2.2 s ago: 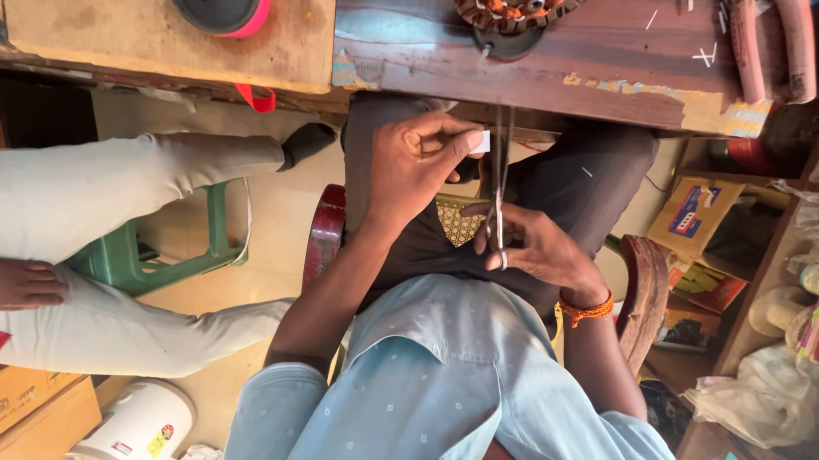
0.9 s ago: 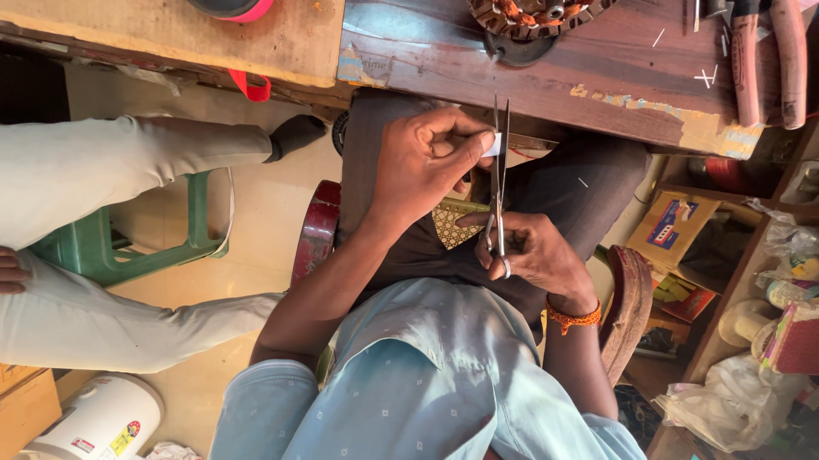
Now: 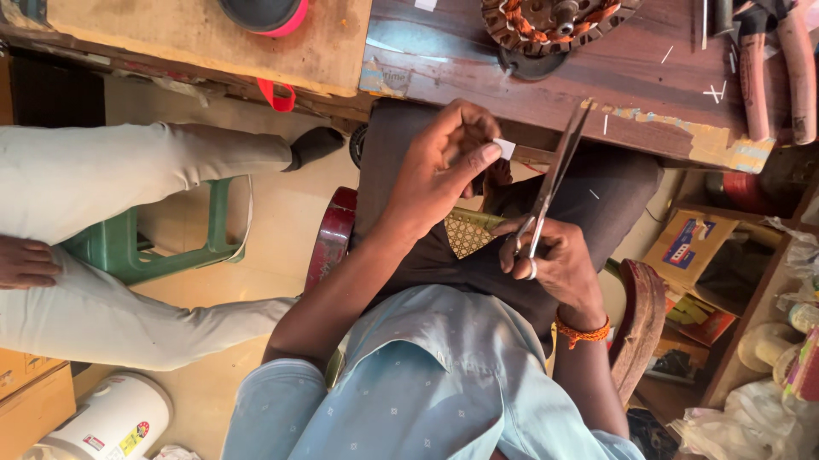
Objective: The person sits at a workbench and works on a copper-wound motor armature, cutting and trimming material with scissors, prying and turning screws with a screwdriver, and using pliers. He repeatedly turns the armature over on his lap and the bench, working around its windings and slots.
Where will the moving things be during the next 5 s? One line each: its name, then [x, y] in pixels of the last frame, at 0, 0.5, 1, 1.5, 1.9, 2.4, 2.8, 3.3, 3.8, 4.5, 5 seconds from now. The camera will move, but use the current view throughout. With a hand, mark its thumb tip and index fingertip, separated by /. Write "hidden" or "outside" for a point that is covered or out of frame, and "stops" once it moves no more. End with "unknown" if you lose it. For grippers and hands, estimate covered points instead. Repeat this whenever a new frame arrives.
steel scissors: [548, 192] [516, 194] [515, 190] [687, 144] [704, 3] outside stops
small white insulation paper piece: [504, 149] [517, 139] [515, 138] [491, 126] [511, 147] [523, 128] [527, 147] [523, 140] [540, 140] [531, 149] [521, 158]
left hand: [503, 140]/[494, 135] [511, 135]/[517, 123] [512, 130]/[517, 125] [476, 127]/[479, 126] [497, 150]/[508, 130] [508, 132]/[506, 123] [518, 152]/[518, 146] [514, 138]/[511, 129] [535, 144]/[536, 120] [521, 150]/[523, 135] [514, 156]/[507, 149]
right hand: [512, 273]/[497, 232] [491, 289]/[477, 238] [493, 277]/[490, 250] [627, 210]/[628, 171] [719, 57]/[733, 48] [530, 138]/[536, 112] [538, 157]/[552, 148] [529, 138]/[538, 132] [546, 142]/[563, 122] [537, 148]/[556, 148] [525, 164]/[540, 149]

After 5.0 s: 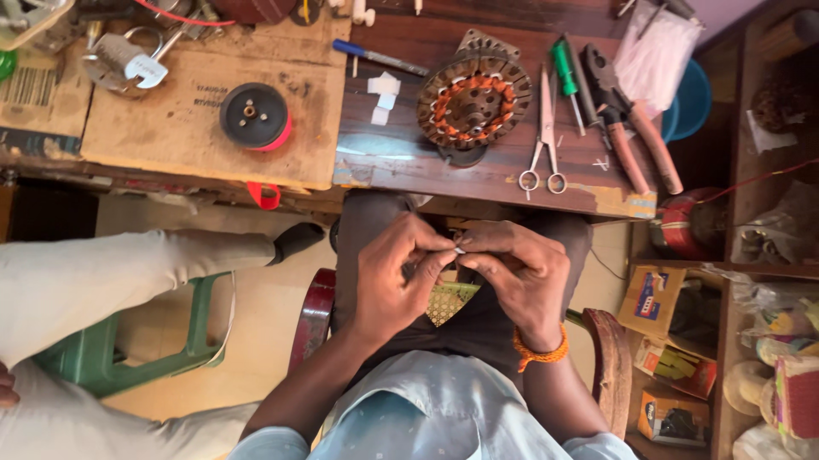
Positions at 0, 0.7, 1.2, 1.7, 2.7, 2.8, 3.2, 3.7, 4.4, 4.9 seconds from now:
small white insulation paper piece: [458, 250] [439, 256] [451, 281] [504, 229] [528, 110] [530, 107] [665, 217] [635, 195] [545, 147] [515, 136]
copper-wound motor armature: [473, 105] [473, 105] [473, 105] [473, 105] [502, 107] [503, 105] [495, 104] [492, 115] [505, 125] [500, 122]
left hand: [452, 249]/[446, 245] [438, 262]/[435, 247] [448, 291]/[449, 278] [469, 246]/[466, 195] [497, 122]/[504, 77] [492, 125]/[503, 78] [494, 104]/[486, 46] [493, 121]/[475, 74] [496, 140]/[518, 89] [490, 142]/[505, 82]
right hand: [463, 254]/[471, 242] [445, 261]/[452, 249] [460, 280]/[465, 278] [511, 231]/[508, 232] [541, 117]/[549, 111] [542, 113]/[553, 105] [657, 217]/[657, 205] [650, 193]/[674, 174] [548, 146]/[562, 143] [528, 138]/[525, 138]

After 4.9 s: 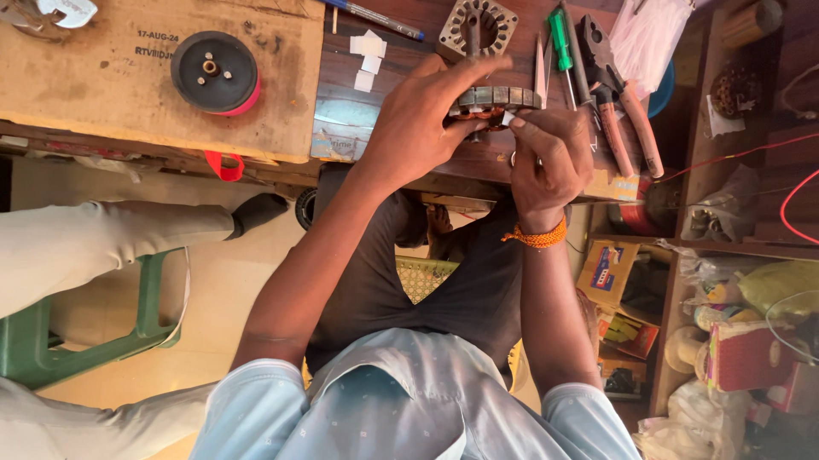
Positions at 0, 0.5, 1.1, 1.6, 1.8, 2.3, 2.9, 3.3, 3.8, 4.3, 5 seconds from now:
copper-wound motor armature: [493, 102] [492, 109] [498, 106] [504, 96] [512, 96] [512, 96] [510, 99] [510, 100] [511, 91] [536, 83] [513, 86]
left hand: [480, 124]/[503, 59] [484, 130]/[507, 35] [475, 128]/[503, 88] [499, 116]/[488, 87] [501, 121]/[493, 77] [502, 123]/[496, 79] [503, 125]/[495, 82] [500, 130]/[495, 83] [490, 128]/[498, 87] [506, 118]/[514, 83] [496, 119]/[500, 72]
right hand: [521, 121]/[520, 121] [518, 123]/[527, 119] [510, 130]/[513, 120] [526, 119]/[531, 111] [525, 115]/[530, 109] [526, 121]/[522, 108] [523, 128]/[522, 112] [528, 121]/[525, 111] [540, 111]/[529, 101] [556, 103]/[554, 98] [536, 108]/[526, 99]

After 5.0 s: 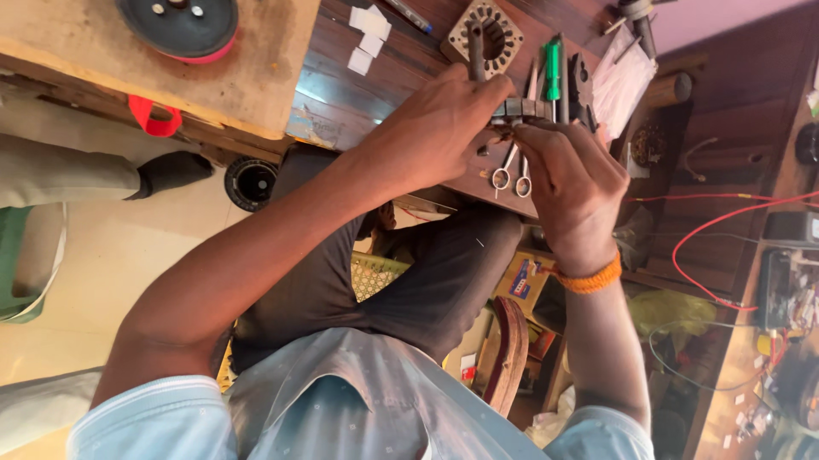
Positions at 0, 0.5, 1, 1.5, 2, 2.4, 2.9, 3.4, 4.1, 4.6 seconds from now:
copper-wound motor armature: [512, 111] [508, 118] [486, 155] [477, 171] [479, 179] [468, 176] [472, 175] [474, 139] [486, 135] [476, 140]
left hand: [481, 137]/[497, 91] [483, 141]/[506, 98] [482, 188]/[498, 133] [476, 188]/[476, 147] [481, 191]/[472, 158] [457, 202]/[470, 159] [467, 195]/[474, 158] [479, 154]/[491, 121] [490, 157]/[497, 98] [468, 154]/[488, 117]
right hand: [528, 138]/[524, 128] [524, 153]/[517, 131] [474, 173]/[511, 126] [469, 189]/[495, 151] [477, 188]/[495, 161] [471, 189]/[488, 157] [477, 182]/[492, 163] [472, 155]/[510, 97] [483, 148]/[506, 111] [570, 105]/[569, 96]

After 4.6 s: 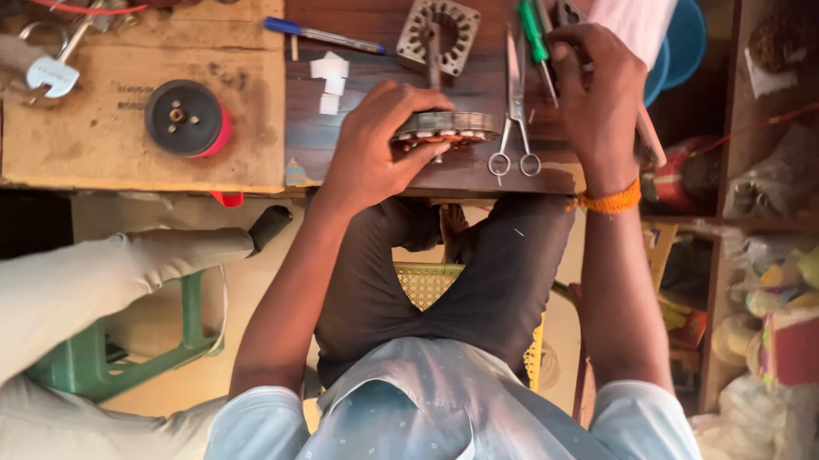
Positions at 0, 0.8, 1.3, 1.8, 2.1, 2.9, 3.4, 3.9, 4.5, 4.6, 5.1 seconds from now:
copper-wound motor armature: [443, 130] [436, 117] [433, 120] [447, 122] [454, 126] [451, 133] [454, 120] [459, 113] [464, 106] [468, 104] [435, 97]
green-handled screwdriver: [537, 49] [661, 51] [560, 113] [551, 112] [543, 140] [583, 151] [575, 146] [557, 122] [512, 134] [502, 154] [674, 138]
left hand: [444, 147]/[442, 104] [441, 141]/[421, 98] [441, 140]/[436, 86] [453, 146]/[448, 100] [453, 149]/[452, 108] [462, 157]/[439, 87] [454, 140]/[442, 90] [453, 138]/[455, 82] [463, 134]/[466, 75] [470, 132]/[462, 74] [449, 122]/[413, 45]
right hand: [566, 49]/[563, 40] [666, 52]/[679, 39] [529, 97]/[679, 63] [515, 97]/[601, 82] [523, 116]/[587, 96] [545, 152]/[658, 101] [564, 162]/[618, 111] [534, 139]/[588, 102] [473, 137]/[516, 112] [473, 151]/[492, 141] [656, 145]/[674, 114]

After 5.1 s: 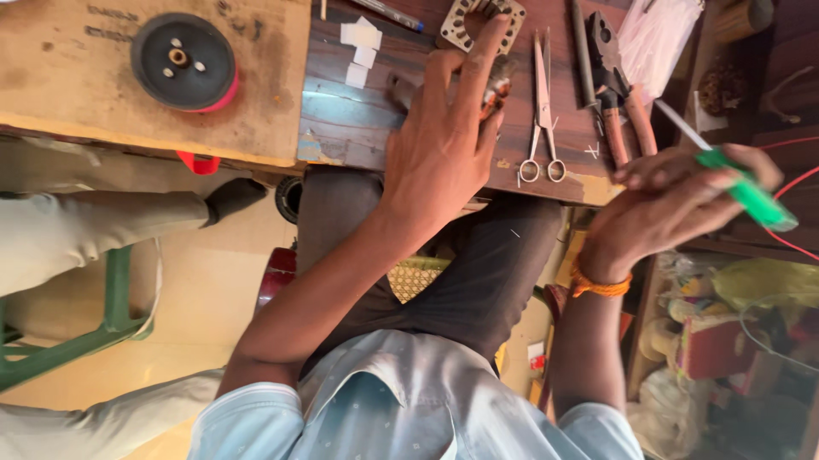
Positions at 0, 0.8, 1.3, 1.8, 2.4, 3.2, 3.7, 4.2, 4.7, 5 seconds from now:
copper-wound motor armature: [495, 89] [461, 134] [460, 120] [457, 124] [454, 125] [458, 122] [460, 119] stops
green-handled screwdriver: [724, 166] [493, 141] [509, 183] [489, 202] [489, 171] [466, 160] [498, 193] [477, 190] [461, 146] [461, 151]
left hand: [497, 117]/[493, 32] [427, 202]/[474, 45] [453, 200]/[462, 75] [455, 200]/[452, 85] [452, 192]/[449, 81] [471, 193]/[455, 70] [470, 183]/[459, 72] [472, 196]/[458, 69] [465, 197]/[458, 80] [465, 194]/[461, 82]
right hand: [713, 170]/[726, 144] [483, 151]/[490, 121] [519, 180]/[522, 163] [478, 205]/[486, 173] [493, 186]/[491, 166] [467, 207]/[474, 159] [489, 192]/[497, 149] [472, 192]/[480, 147] [465, 209]/[473, 148] [474, 212]/[474, 151]

